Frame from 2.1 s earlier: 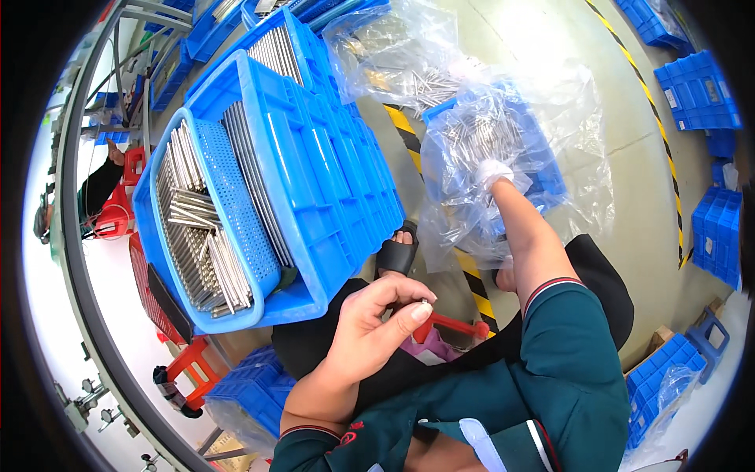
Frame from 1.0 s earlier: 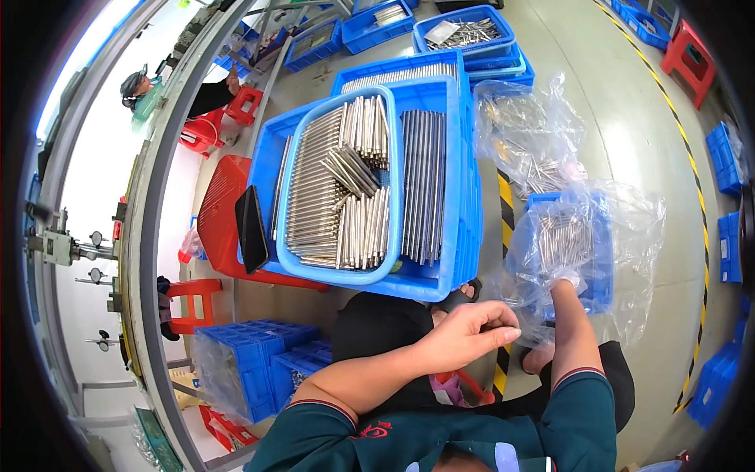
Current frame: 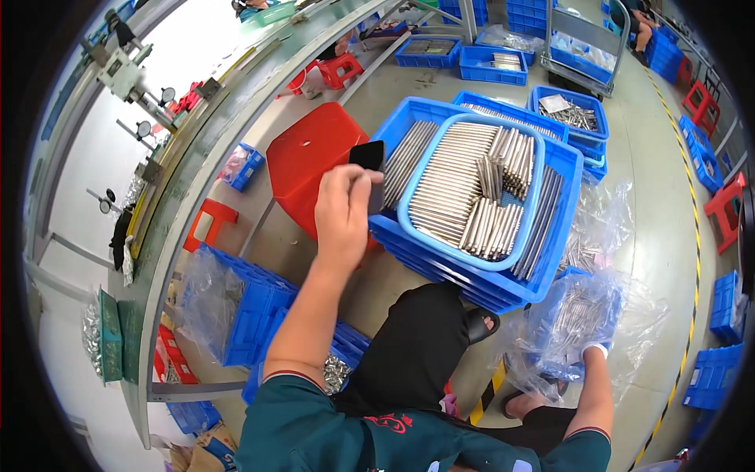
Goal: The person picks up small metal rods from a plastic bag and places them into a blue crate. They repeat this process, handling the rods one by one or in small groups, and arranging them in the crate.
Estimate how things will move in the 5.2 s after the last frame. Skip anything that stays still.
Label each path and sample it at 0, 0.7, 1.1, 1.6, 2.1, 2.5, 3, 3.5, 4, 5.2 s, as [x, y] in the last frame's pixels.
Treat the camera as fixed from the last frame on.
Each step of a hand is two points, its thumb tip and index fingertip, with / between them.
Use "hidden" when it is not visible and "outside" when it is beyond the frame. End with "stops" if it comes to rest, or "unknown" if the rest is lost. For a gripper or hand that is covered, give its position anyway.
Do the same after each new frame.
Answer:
bunch of small metal rods: hidden [616, 367] [626, 318] [613, 328] [607, 334] [605, 335] [597, 336] [600, 335] [595, 337] [585, 342]
left hand: [367, 179]/[369, 178] [348, 180]/[356, 179] [588, 292]/[586, 295] [592, 316]/[587, 318] [593, 322]/[588, 327] [589, 324]/[590, 326] [581, 318]/[589, 322] [589, 328]/[588, 327] [589, 326]/[584, 326] [581, 328]/[578, 326]
right hand: [581, 347]/[586, 345] [617, 372]/[618, 373] [620, 322]/[616, 329] [603, 331]/[599, 336] [599, 339]/[596, 343] [595, 341]/[593, 334] [590, 343]/[592, 342] [593, 345]/[594, 344] [590, 346]/[585, 349] [583, 348]/[580, 350]

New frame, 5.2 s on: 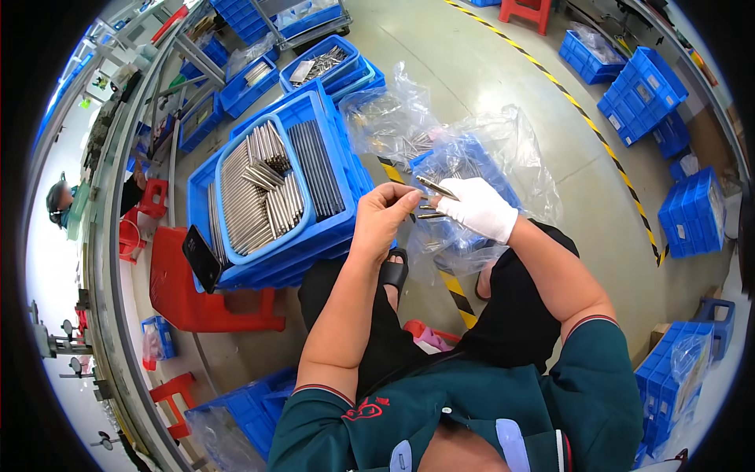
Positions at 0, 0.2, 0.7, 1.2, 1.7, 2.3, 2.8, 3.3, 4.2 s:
bunch of small metal rods: [435, 197] [433, 199] [437, 212] [438, 218] [438, 225] [436, 233] [438, 213] [423, 221] [423, 196]
left hand: [416, 193]/[417, 194] [418, 197]/[418, 196] [414, 191]/[417, 195] [421, 206]/[421, 204] [415, 202]/[417, 201] [419, 214]/[417, 213] [393, 180]/[403, 185] [419, 179]/[429, 189] [417, 180]/[431, 166]
right hand: [435, 203]/[443, 205] [434, 205]/[443, 206] [434, 209]/[444, 226] [432, 215]/[449, 234] [431, 226]/[453, 243] [429, 237]/[449, 246] [432, 219]/[446, 234] [423, 227]/[429, 235] [415, 154]/[415, 166]

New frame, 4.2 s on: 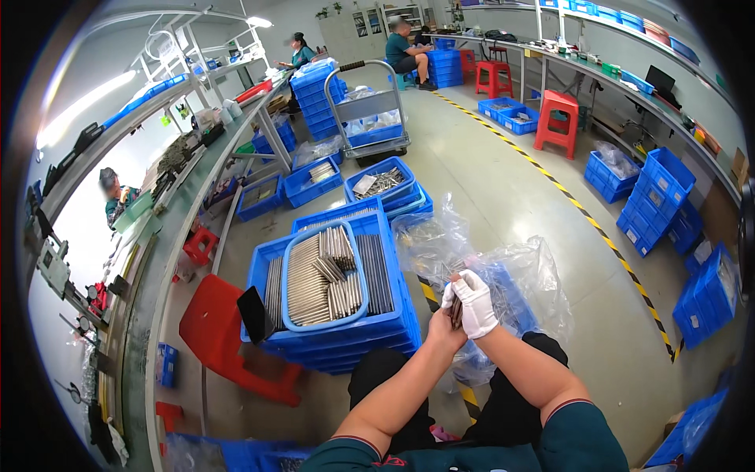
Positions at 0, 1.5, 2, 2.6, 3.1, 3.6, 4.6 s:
bunch of small metal rods: [455, 309] [454, 311] [471, 293] [469, 297] stops
left hand: [453, 297]/[465, 287] [441, 285]/[439, 291] [444, 289]/[449, 297] [452, 299]/[454, 303] [453, 306]/[456, 306] [449, 303]/[455, 305] [446, 303]/[448, 307]
right hand: [455, 275]/[453, 284] [457, 314]/[456, 330] [472, 297]/[471, 307] [469, 302]/[473, 309] stops

